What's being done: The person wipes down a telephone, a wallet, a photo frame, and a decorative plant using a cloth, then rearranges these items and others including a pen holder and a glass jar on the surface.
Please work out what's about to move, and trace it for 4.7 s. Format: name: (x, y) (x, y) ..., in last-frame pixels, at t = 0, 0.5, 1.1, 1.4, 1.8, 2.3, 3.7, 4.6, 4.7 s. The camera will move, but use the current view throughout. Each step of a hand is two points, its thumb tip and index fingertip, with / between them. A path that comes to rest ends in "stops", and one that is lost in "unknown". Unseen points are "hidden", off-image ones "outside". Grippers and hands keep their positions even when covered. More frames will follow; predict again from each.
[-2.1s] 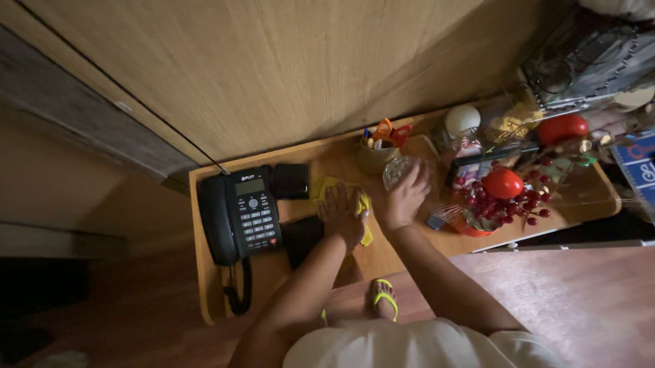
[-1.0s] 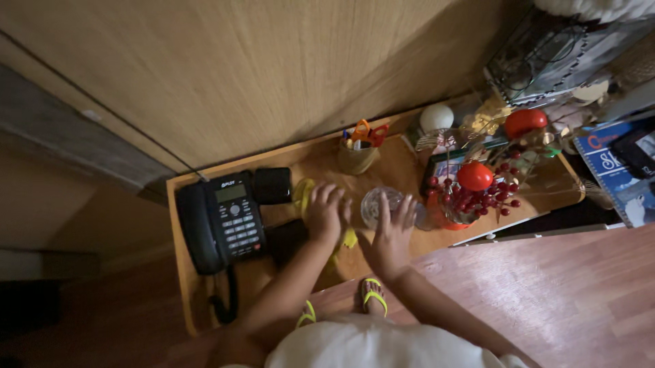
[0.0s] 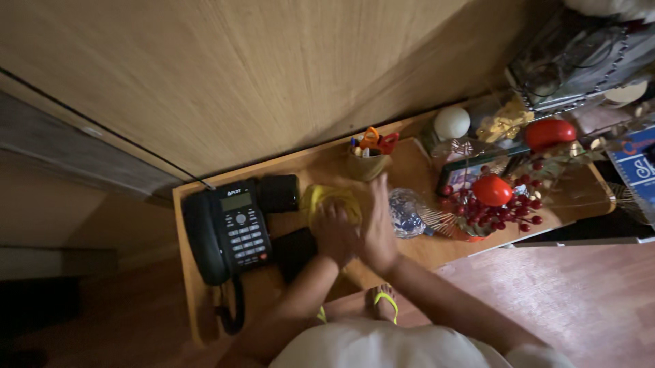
yellow cloth: (330, 204) (323, 212) (339, 161) (364, 153) (343, 161) (330, 188) (317, 225) (336, 216) (335, 218)
pen holder with scissors and pens: (369, 158) (368, 152) (324, 190) (331, 194) (348, 178) (374, 163) (319, 172) stops
left hand: (356, 226)/(337, 204) (353, 212)/(329, 184) (354, 198)/(336, 168) (377, 187)/(363, 156) (359, 192)/(347, 162) (361, 205)/(348, 178) (365, 254)/(356, 233) (372, 248)/(363, 219) (373, 248)/(363, 220)
right hand: (349, 220)/(365, 187) (342, 153)/(395, 141) (308, 204)/(346, 157) (313, 218)/(349, 160) (326, 203)/(357, 152) (349, 180)/(383, 143) (300, 184)/(331, 160) (373, 157)/(380, 159) (372, 159)/(378, 162)

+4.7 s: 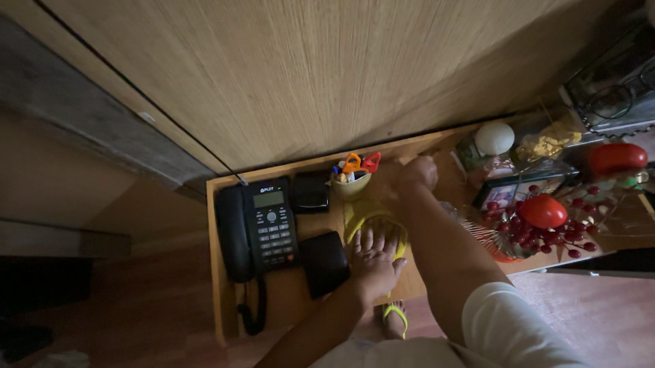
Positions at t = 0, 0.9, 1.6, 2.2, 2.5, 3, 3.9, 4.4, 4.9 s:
yellow cloth: (372, 223) (367, 225) (362, 226) (358, 224) (357, 225) (374, 214) (437, 183) (432, 191) (417, 285)
clear glass jar: (449, 214) (449, 214) (449, 214) (449, 214) (449, 214) (449, 214) (448, 257) (457, 281) (467, 294)
wooden pencil: (438, 152) (360, 175) (355, 172) hidden hidden hidden hidden hidden hidden
left hand: (404, 258)/(395, 227) (405, 261)/(397, 227) (404, 259)/(391, 231) (402, 259)/(391, 235) (401, 260)/(391, 233) (399, 235)/(395, 210) (444, 160)/(449, 149) (442, 228)/(453, 213) (415, 321)/(420, 312)
right hand: (404, 166)/(410, 169) (363, 172)/(366, 168) (358, 164)/(367, 166) (350, 168)/(363, 169) (357, 166)/(360, 163) (414, 253)/(459, 245) (426, 279)/(475, 249) (433, 306)/(482, 267) (442, 322)/(494, 280)

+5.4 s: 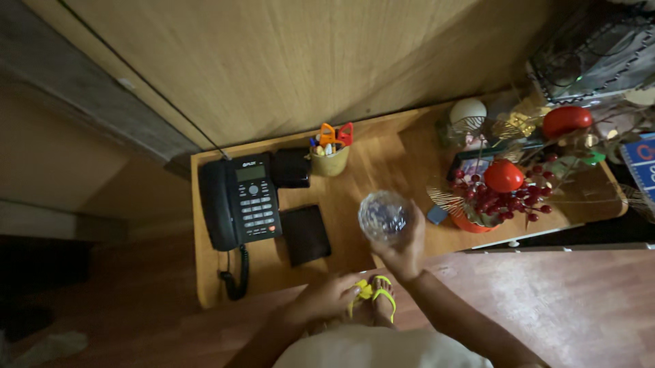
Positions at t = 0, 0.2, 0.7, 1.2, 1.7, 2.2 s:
yellow cloth: (361, 292) (350, 288) (324, 291) (328, 287) (348, 270) (377, 257)
clear glass jar: (386, 217) (382, 192) (371, 155) (369, 151) (375, 152) (375, 152)
decorative plant with red berries: (495, 193) (495, 193) (495, 193) (495, 193) (495, 193) (487, 206)
left hand: (357, 290)/(365, 274) (346, 289)/(350, 276) (321, 291)/(328, 284) (321, 287)/(327, 275) (339, 265)/(349, 258) (362, 241)/(374, 237)
right hand: (373, 238)/(412, 205) (364, 206)/(401, 184) (353, 170)/(398, 148) (346, 164)/(397, 142) (395, 237)/(427, 222) (462, 225)/(502, 209)

